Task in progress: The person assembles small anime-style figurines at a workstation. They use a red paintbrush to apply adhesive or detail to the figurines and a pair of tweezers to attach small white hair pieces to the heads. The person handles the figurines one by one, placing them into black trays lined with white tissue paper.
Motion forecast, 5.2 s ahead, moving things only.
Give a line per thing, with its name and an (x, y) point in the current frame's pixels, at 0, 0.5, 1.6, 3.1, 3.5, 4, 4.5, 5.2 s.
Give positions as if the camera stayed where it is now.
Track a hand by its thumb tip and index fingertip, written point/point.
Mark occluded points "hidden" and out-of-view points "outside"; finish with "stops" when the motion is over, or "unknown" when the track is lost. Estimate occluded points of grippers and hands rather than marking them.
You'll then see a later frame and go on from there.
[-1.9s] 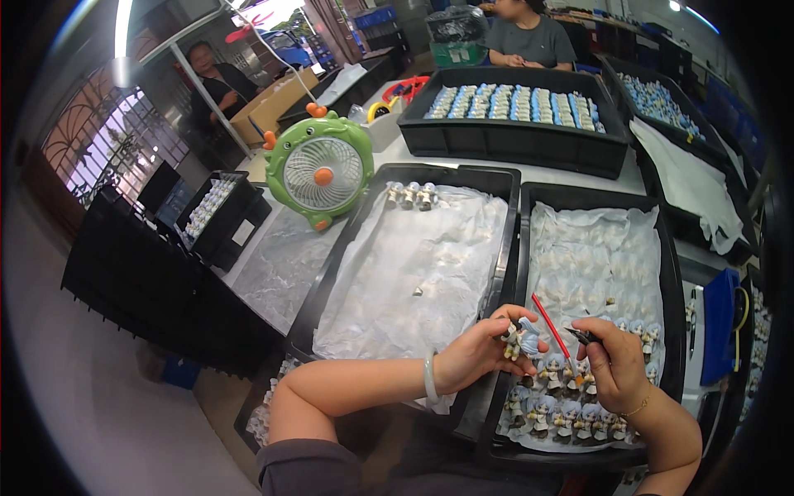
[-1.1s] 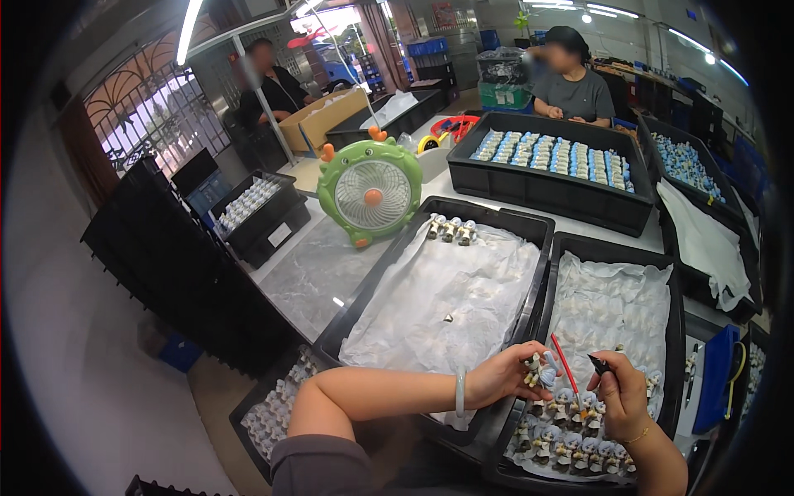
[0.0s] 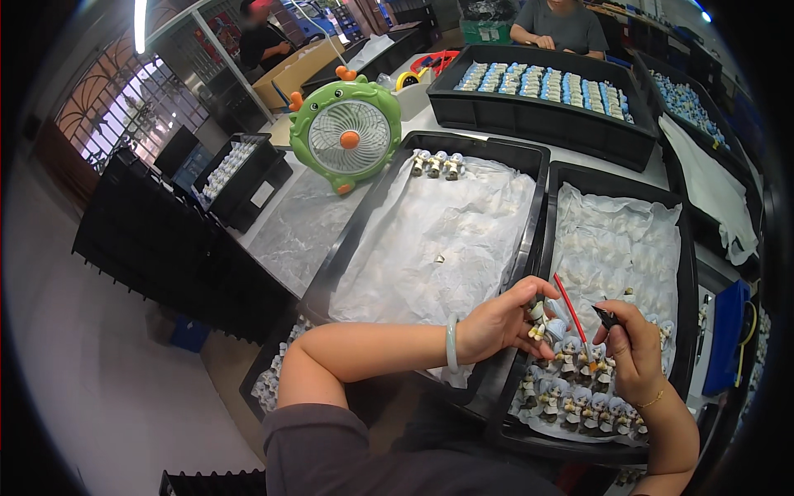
black craft knife: (610, 320) (612, 317) (589, 338) hidden hidden hidden hidden hidden
left hand: (540, 295)/(554, 293) (547, 337)/(551, 287) (536, 357)/(549, 298) (533, 363)/(545, 304) (532, 363)/(545, 307) (532, 364)/(543, 309) (528, 358)/(539, 302) (534, 363)/(548, 309)
right hand: (612, 329)/(602, 306) (614, 327)/(604, 304) (583, 348)/(585, 326) (586, 351)/(586, 317) (579, 359)/(578, 321) (577, 357)/(578, 322) (583, 356)/(586, 316) (579, 359)/(579, 322)

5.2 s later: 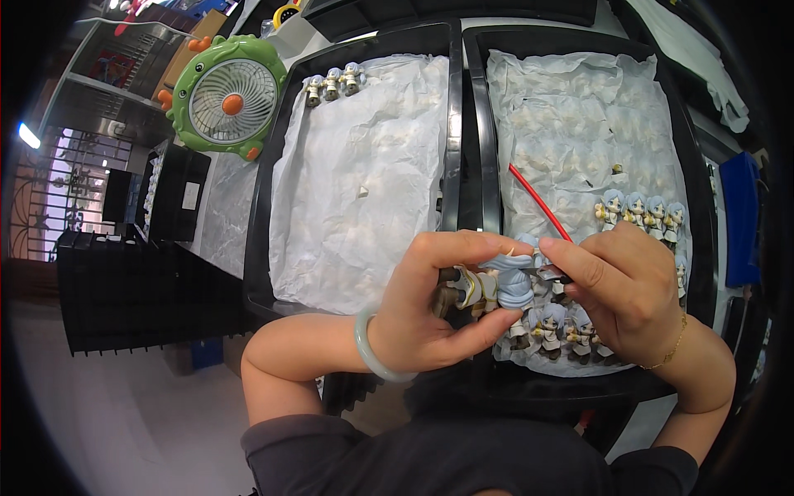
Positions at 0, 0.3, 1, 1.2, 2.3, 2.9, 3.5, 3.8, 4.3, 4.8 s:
blue-haired anime figurine: (493, 286) (491, 289) (492, 286) (492, 285) (488, 283) (491, 287) (467, 227) (505, 270) (508, 268) (499, 284)
black craft knife: hidden hidden hidden hidden hidden (553, 258) (589, 216) (585, 213) (669, 249) (604, 224)
red paintbrush: (546, 208) (546, 208) (546, 208) (546, 208) (546, 208) (546, 208) (548, 209) (554, 189) (654, 227) (574, 183)
right hand: (567, 290)/(552, 244) (573, 286)/(555, 244) (582, 286)/(557, 243) (579, 285)/(557, 245) (582, 290)/(560, 245) (581, 289)/(558, 250) (565, 240)/(560, 206) (573, 219)/(580, 223) (611, 231)/(598, 240) (595, 237)/(600, 218)

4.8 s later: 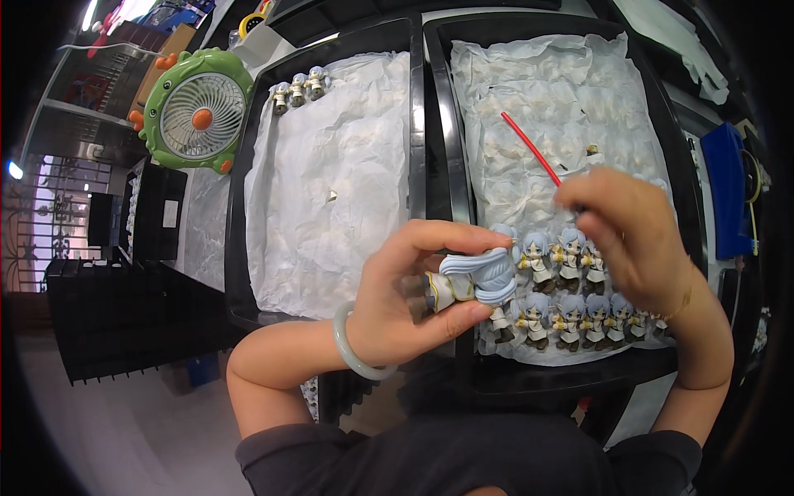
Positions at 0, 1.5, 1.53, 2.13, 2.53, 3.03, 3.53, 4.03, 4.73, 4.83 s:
blue-haired anime figurine: (470, 280) (470, 304) (471, 303) (470, 304) (472, 308) (467, 307) (469, 305) (475, 285) (491, 257) (491, 256)
black craft knife: (578, 208) (544, 270) (551, 263) (555, 273) (549, 277) (560, 271) (547, 273) (543, 241) (560, 177) (564, 162)
left hand: (480, 311)/(473, 241) (481, 341)/(486, 262) (480, 341)/(484, 260) (481, 341)/(482, 261) (485, 344)/(492, 274) (485, 347)/(483, 268) (488, 340)/(482, 266) (487, 314)/(483, 259) (506, 284)/(509, 240) (505, 281)/(510, 238)
right hand: (569, 223)/(573, 203) (542, 281)/(571, 284) (545, 277)/(572, 279) (536, 293)/(571, 269) (534, 295)/(571, 284) (533, 294)/(573, 271) (526, 292)/(563, 272) (541, 253)/(563, 250) (561, 190)/(571, 181) (562, 175)/(571, 168)

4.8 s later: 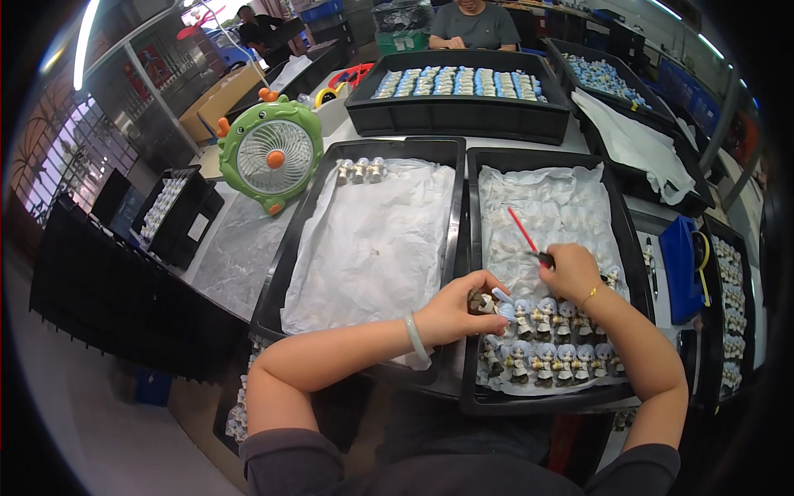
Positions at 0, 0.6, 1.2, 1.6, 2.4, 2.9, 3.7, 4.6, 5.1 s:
blue-haired anime figurine: (494, 308) (491, 294) (497, 294) (487, 291) (490, 303) (491, 306) (488, 298) (499, 317) (498, 323)
black craft knife: (546, 259) (579, 278) (562, 257) (541, 240) (542, 263) (540, 270) (593, 231) (571, 308) (560, 335)
red paintbrush: (530, 242) (592, 271) (535, 254) stops
left hand: (502, 323)/(507, 297) (501, 308)/(506, 279) (495, 299)/(495, 273) (487, 300)/(491, 271) (495, 313)/(502, 290) (495, 315)/(504, 293) (501, 313)/(504, 281) (502, 331)/(506, 307) (501, 334)/(504, 313)
right hand: (543, 267)/(551, 263) (554, 282)/(547, 276) (559, 257)/(567, 256) (546, 251)/(543, 256) (544, 278)/(526, 257) (543, 285)/(526, 277) (584, 247)/(548, 227) (522, 328)/(530, 301) (516, 341)/(520, 314)

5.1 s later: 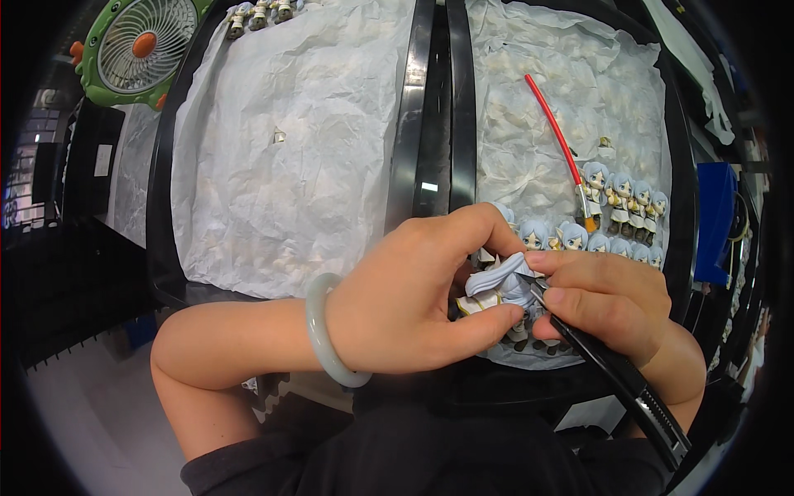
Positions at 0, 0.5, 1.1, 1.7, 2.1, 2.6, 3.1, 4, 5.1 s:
blue-haired anime figurine: (499, 286) (500, 290) (501, 289) (501, 284) (502, 274) (502, 280) (497, 279) (466, 253) (491, 277)
black craft knife: (608, 363) (604, 371) (609, 367) (634, 336) (657, 286) (644, 307) (637, 297) (615, 210) (626, 345)
left hand: (503, 315)/(511, 263) (503, 318)/(509, 266) (501, 316)/(507, 264) (503, 309)/(508, 259) (506, 299)/(509, 245) (509, 305)/(500, 250) (500, 298)/(491, 249) (482, 279)/(468, 214) (502, 310)/(505, 252)
right hand: (528, 329)/(549, 298) (528, 327)/(556, 304) (525, 325)/(553, 295) (535, 300)/(559, 284) (550, 283)/(579, 254) (536, 303)/(571, 276) (531, 288)/(560, 267) (554, 217)/(562, 190) (536, 307)/(567, 295)

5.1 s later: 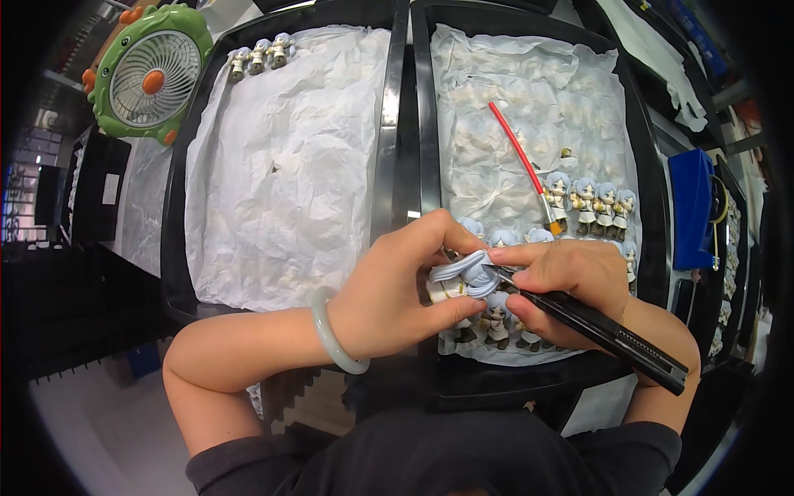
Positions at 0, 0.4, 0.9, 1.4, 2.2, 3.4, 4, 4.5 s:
black craft knife: (589, 322) (575, 341) (572, 348) (572, 349) (560, 354) (544, 366) (548, 365) (596, 314)
right hand: (503, 299)/(525, 283) (495, 304)/(515, 293) (493, 306)/(517, 294) (496, 301)/(517, 294) (490, 308)/(513, 290) (496, 307)/(505, 296) (499, 302)/(507, 288) (519, 266)/(534, 238)

